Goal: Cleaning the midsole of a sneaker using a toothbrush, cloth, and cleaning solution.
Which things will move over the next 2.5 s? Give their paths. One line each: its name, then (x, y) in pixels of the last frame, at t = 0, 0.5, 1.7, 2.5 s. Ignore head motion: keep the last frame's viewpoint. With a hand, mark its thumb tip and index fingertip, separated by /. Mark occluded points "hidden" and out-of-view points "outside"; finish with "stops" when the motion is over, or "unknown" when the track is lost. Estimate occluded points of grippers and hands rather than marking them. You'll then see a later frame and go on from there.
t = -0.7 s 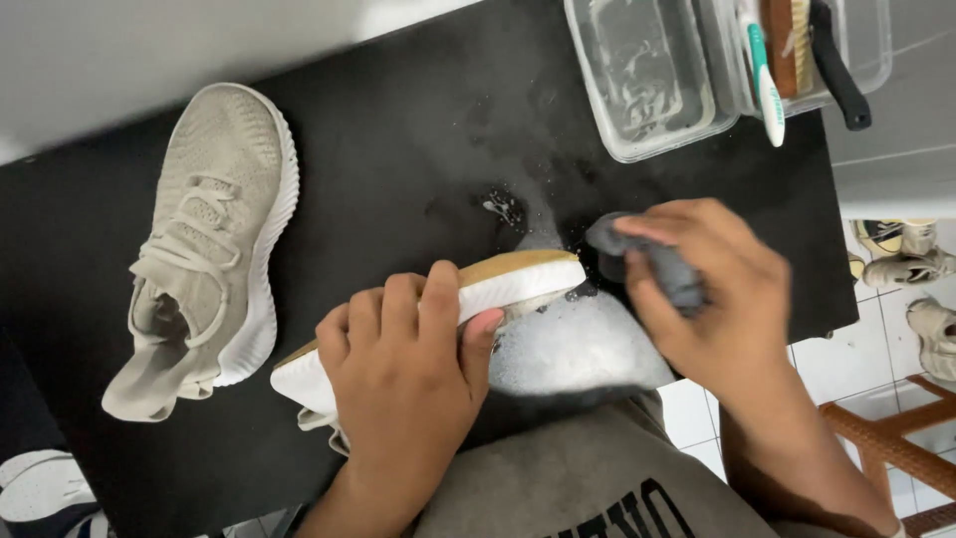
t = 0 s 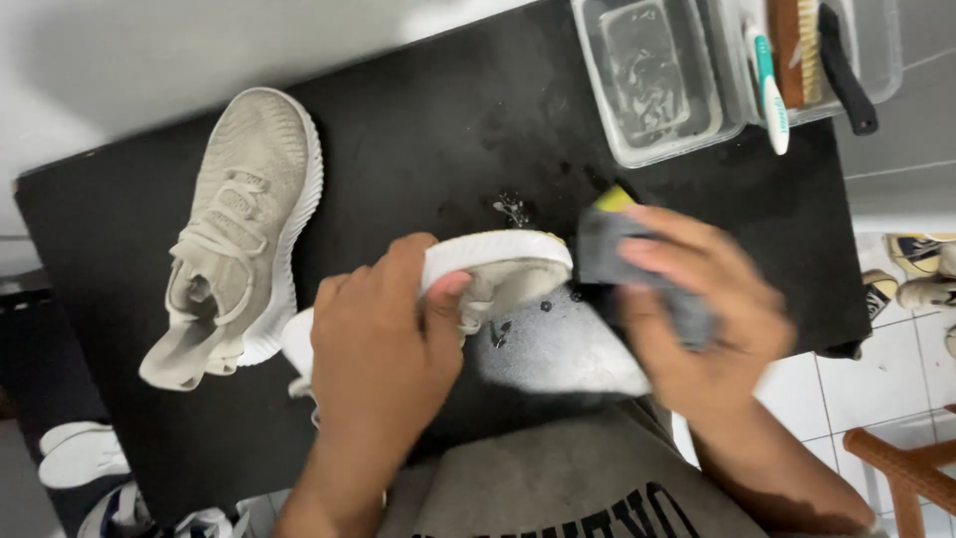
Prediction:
beige sneaker with white midsole: (448, 306) (460, 319) (412, 382) (421, 372)
gray and yellow cloth: (635, 266) (625, 287) (460, 181) (460, 181)
left hand: (456, 277)/(434, 260) (422, 259)/(440, 298) (477, 378)/(434, 332) (485, 387)/(443, 337)
right hand: (630, 275)/(631, 251) (635, 324)/(645, 288) (526, 223)/(505, 201) (714, 225)/(715, 188)

